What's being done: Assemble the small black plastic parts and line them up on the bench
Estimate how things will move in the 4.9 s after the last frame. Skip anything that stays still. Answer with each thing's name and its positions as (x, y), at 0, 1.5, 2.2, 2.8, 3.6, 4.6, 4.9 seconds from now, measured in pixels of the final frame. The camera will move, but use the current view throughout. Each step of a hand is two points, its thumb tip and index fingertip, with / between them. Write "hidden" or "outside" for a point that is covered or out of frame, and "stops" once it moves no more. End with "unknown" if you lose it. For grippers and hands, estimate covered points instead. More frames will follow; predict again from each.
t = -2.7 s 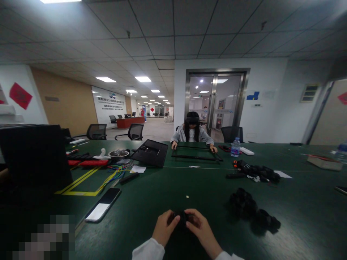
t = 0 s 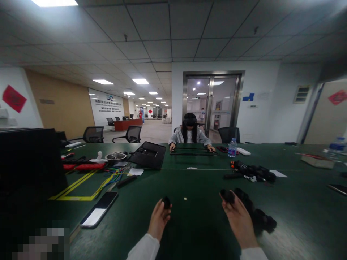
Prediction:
black plastic knob part: (228, 196) hidden (298, 234) stops
black plastic knob part: (260, 218) (260, 218) (258, 219) (257, 219) (257, 221) (189, 215) (182, 211)
left hand: (164, 203)/(165, 200) (190, 211)/(190, 209) (191, 214)/(191, 210) (193, 214)/(193, 211) (194, 214)/(193, 212) (189, 222)/(189, 207) (182, 218)/(182, 205)

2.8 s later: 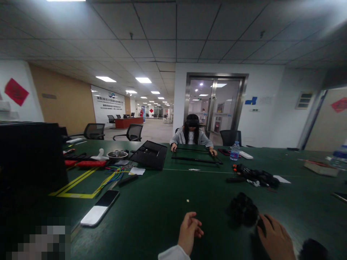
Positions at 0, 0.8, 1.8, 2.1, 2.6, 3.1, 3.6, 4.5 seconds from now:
black plastic knob part: (262, 225) (263, 227) (193, 218) (186, 214) (188, 211) (186, 217) (189, 214) (187, 211)
left hand: (197, 217)/(197, 215) (198, 217)/(197, 215) (193, 225)/(193, 210) (186, 221)/(186, 207) (187, 214)/(185, 207) (184, 211)/(186, 210) (188, 216)/(186, 212) (189, 218)/(186, 205)
right hand: (261, 225)/(260, 216) (259, 225)/(261, 223) (195, 216)/(196, 212) (192, 210)/(190, 209) (192, 211)/(190, 208) (191, 214)/(189, 209) (195, 210)/(192, 210) (194, 211)/(190, 207)

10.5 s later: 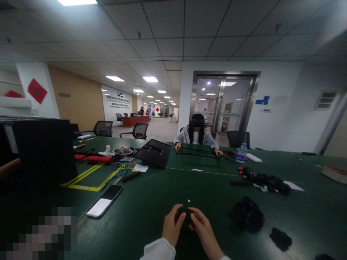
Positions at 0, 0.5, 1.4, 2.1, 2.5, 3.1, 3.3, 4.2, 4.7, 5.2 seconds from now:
left hand: (183, 213)/(183, 207) (188, 218)/(185, 206) (181, 209)/(184, 219) (187, 222)/(187, 206) (186, 215)/(184, 205) (189, 221)/(186, 207) (188, 219)/(185, 215) (182, 212)/(186, 215) (180, 217)/(187, 212) (182, 215)/(187, 210)

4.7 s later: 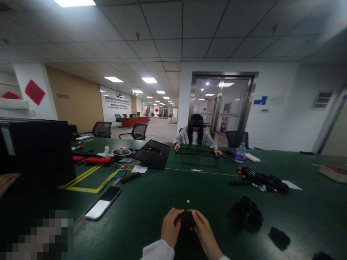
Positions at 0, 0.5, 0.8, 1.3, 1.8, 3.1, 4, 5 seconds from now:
left hand: (179, 217)/(186, 212) (182, 216)/(187, 210) (183, 215)/(187, 214) (184, 216)/(186, 229) (180, 217)/(185, 211) (186, 217)/(184, 217) (186, 219)/(184, 204) (184, 214)/(183, 224)

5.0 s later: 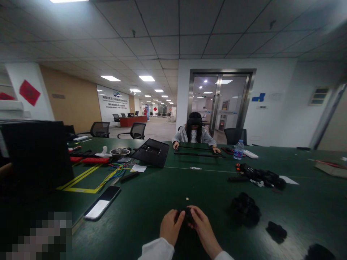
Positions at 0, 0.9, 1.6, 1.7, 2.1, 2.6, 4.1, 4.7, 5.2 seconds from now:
left hand: (182, 211)/(182, 221) (186, 216)/(185, 211) (185, 216)/(185, 206) (186, 219)/(185, 204) (185, 216)/(185, 205) (185, 223)/(184, 203) (181, 209)/(181, 223) (182, 221)/(188, 205) (185, 215)/(184, 205)
right hand: (192, 210)/(188, 209) (195, 208)/(190, 207) (193, 209)/(189, 209) (194, 208)/(190, 209) (194, 208)/(190, 209) (195, 207)/(191, 208) (187, 218)/(186, 211) (192, 211)/(191, 207) (190, 213)/(188, 206)

